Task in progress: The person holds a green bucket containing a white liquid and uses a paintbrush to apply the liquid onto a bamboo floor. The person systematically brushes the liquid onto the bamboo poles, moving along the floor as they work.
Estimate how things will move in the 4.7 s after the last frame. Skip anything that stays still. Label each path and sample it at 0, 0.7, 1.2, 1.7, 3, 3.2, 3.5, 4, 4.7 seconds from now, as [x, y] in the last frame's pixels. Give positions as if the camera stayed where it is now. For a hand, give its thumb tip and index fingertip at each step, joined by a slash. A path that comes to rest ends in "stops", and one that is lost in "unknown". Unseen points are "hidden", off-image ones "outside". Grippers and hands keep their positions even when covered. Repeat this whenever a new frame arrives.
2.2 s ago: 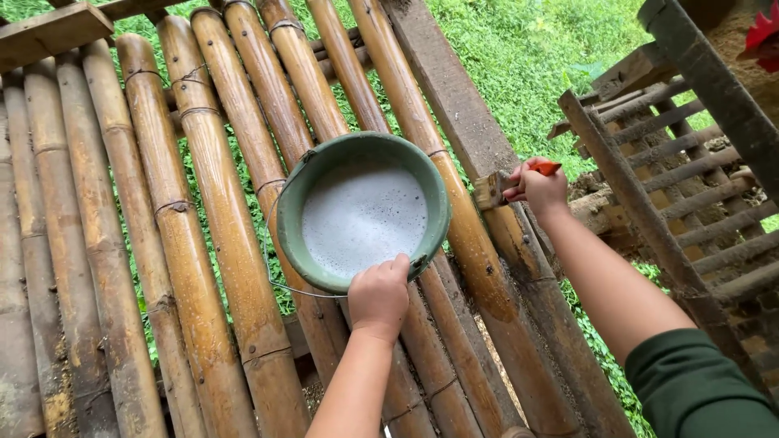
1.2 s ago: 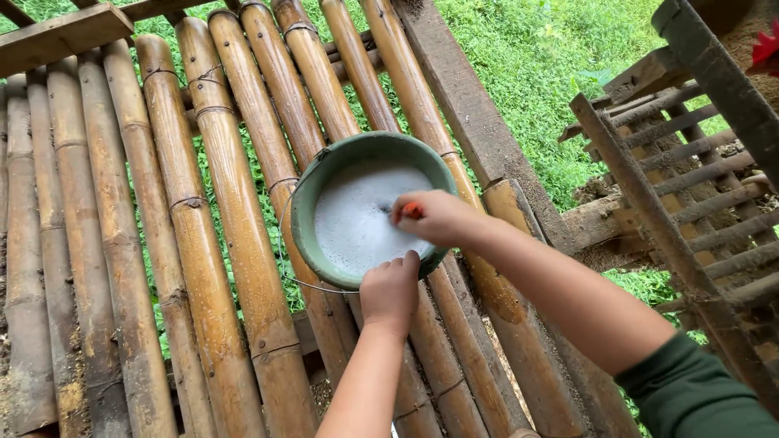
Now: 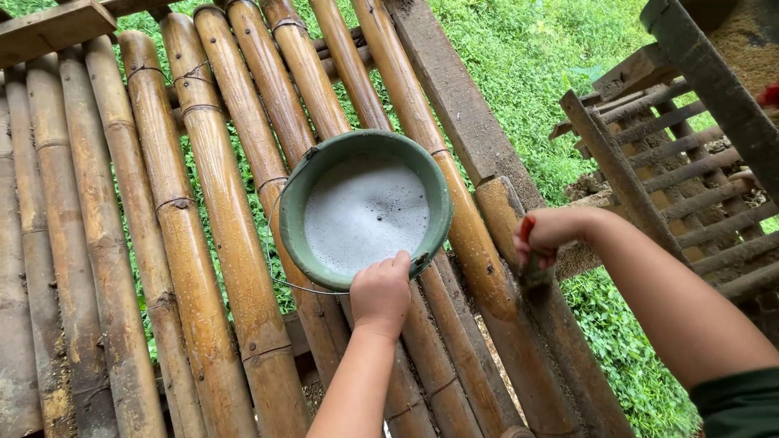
orange-handled paintbrush: [529, 251] [551, 230] [550, 192] [544, 162] [535, 183] [531, 176] [538, 188] [540, 191] [539, 184]
right hand: [542, 247]/[524, 264] [579, 228]/[556, 221] [558, 194]/[546, 184] [549, 173]/[550, 161] [524, 189]/[528, 182] [522, 178]/[518, 173] [531, 189]/[535, 186] [532, 196]/[531, 193] [530, 189]/[531, 183]

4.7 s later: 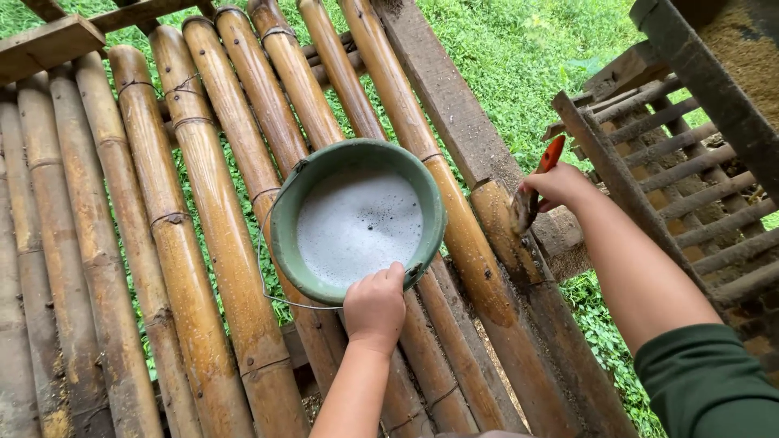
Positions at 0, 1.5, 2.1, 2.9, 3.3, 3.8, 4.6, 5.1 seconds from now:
orange-handled paintbrush: [536, 187] [532, 166] [525, 175] [539, 200] [545, 193] [550, 223] [558, 223] [555, 212]
right hand: [526, 192]/[527, 186] [523, 167]/[521, 160] [515, 180]/[509, 173] [532, 202]/[537, 195] [533, 199]/[538, 194] [535, 231]/[540, 227] [534, 231]/[547, 229] [540, 215]/[537, 208]

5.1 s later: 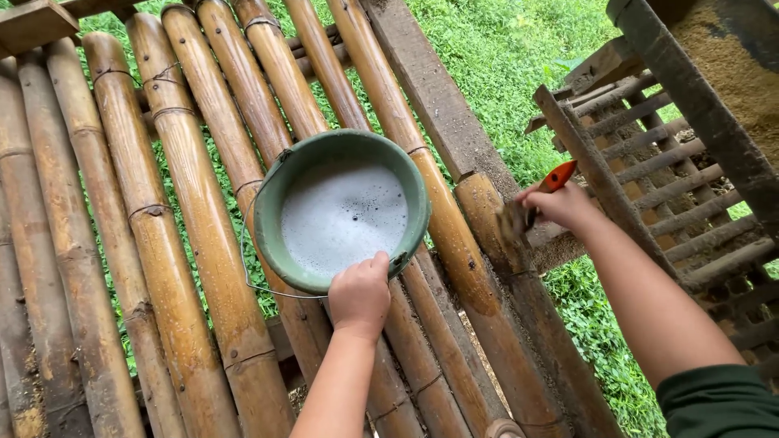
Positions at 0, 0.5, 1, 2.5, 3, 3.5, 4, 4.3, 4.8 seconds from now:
orange-handled paintbrush: [534, 202] [538, 197] [537, 207] [528, 189] [385, 195] [513, 214] [513, 236] [484, 212] [497, 238]
right hand: [520, 206]/[518, 198] [531, 203]/[526, 193] [526, 212]/[525, 204] [517, 195]/[513, 184] [377, 208]/[373, 198] [509, 218]/[503, 214] [519, 244]/[514, 245] [485, 214]/[481, 213] [507, 249]/[495, 254]

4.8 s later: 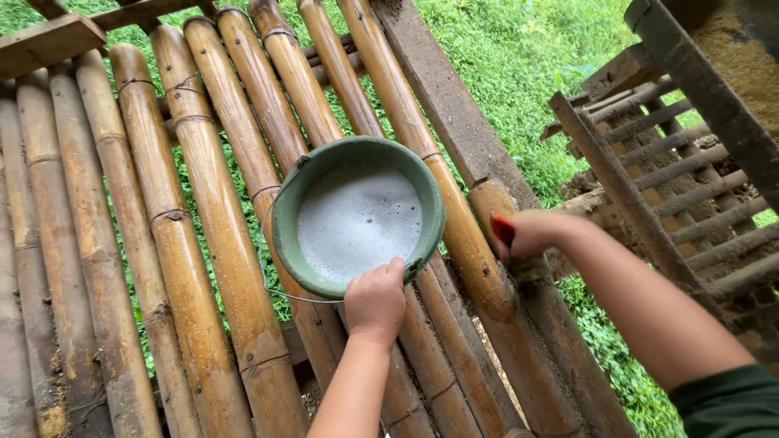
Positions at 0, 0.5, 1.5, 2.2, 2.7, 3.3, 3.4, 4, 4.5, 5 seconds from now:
orange-handled paintbrush: [511, 243] [513, 236] [530, 225] [532, 233] [532, 223] [536, 184] [530, 187] [527, 183] [523, 188] [530, 180]
right hand: [521, 254]/[509, 260] [506, 238]/[513, 237] [527, 240]/[529, 235] [526, 244]/[528, 236] [521, 231]/[524, 229] [520, 184]/[533, 181] [512, 190]/[525, 186] [517, 180]/[530, 180] [511, 189]/[523, 189] [516, 184]/[520, 181]

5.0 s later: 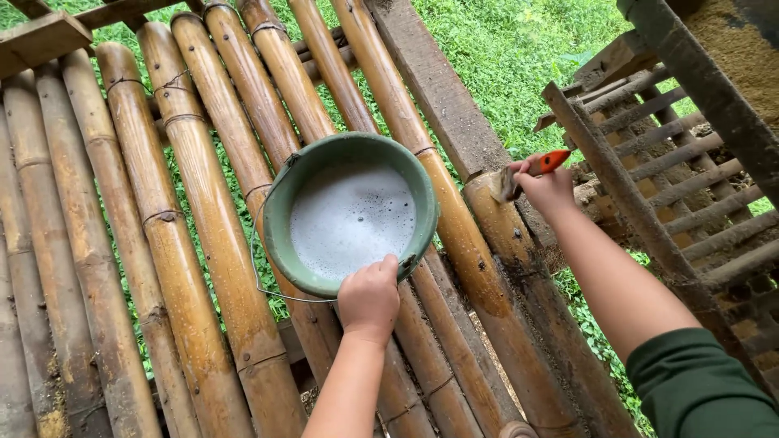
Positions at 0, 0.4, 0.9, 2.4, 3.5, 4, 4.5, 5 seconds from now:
green plastic bucket: [351, 213] [351, 215] [353, 215] [332, 224] [301, 259] stops
orange-handled paintbrush: [527, 174] [527, 196] [475, 227] [508, 261] [426, 209] [423, 213] [439, 280] [435, 274]
left hand: [384, 270]/[389, 269] [382, 272]/[390, 269] [385, 272]/[391, 265] [354, 285]/[359, 282] [320, 332]/[329, 326] [321, 334]/[331, 324] [318, 337]/[330, 330] [327, 328]/[334, 326]
right hand: [513, 179]/[517, 176] [514, 195]/[517, 200] [476, 233]/[472, 232] [519, 273]/[513, 275] [431, 221]/[437, 207] [423, 221]/[422, 221] [454, 281]/[446, 289] [448, 294]/[443, 293]

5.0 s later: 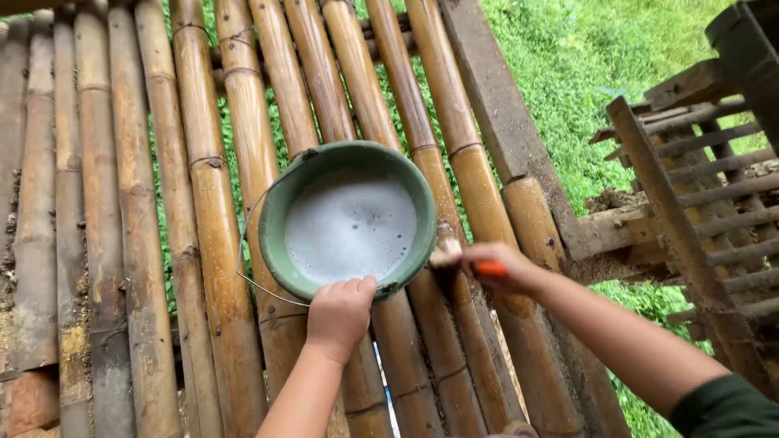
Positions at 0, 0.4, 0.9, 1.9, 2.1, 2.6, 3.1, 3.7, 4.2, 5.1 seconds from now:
orange-handled paintbrush: [469, 260] [462, 241] [474, 282] [480, 193] [488, 223] [487, 197] [486, 193] [475, 206] [468, 241] [459, 203]
right hand: [477, 282]/[474, 280] [470, 245]/[462, 247] [481, 292]/[479, 295] [469, 193]/[478, 187] [484, 233]/[493, 224] [476, 201]/[483, 202] [474, 200]/[479, 195] [469, 213]/[473, 210] [474, 248]/[466, 245] [458, 211]/[454, 207]

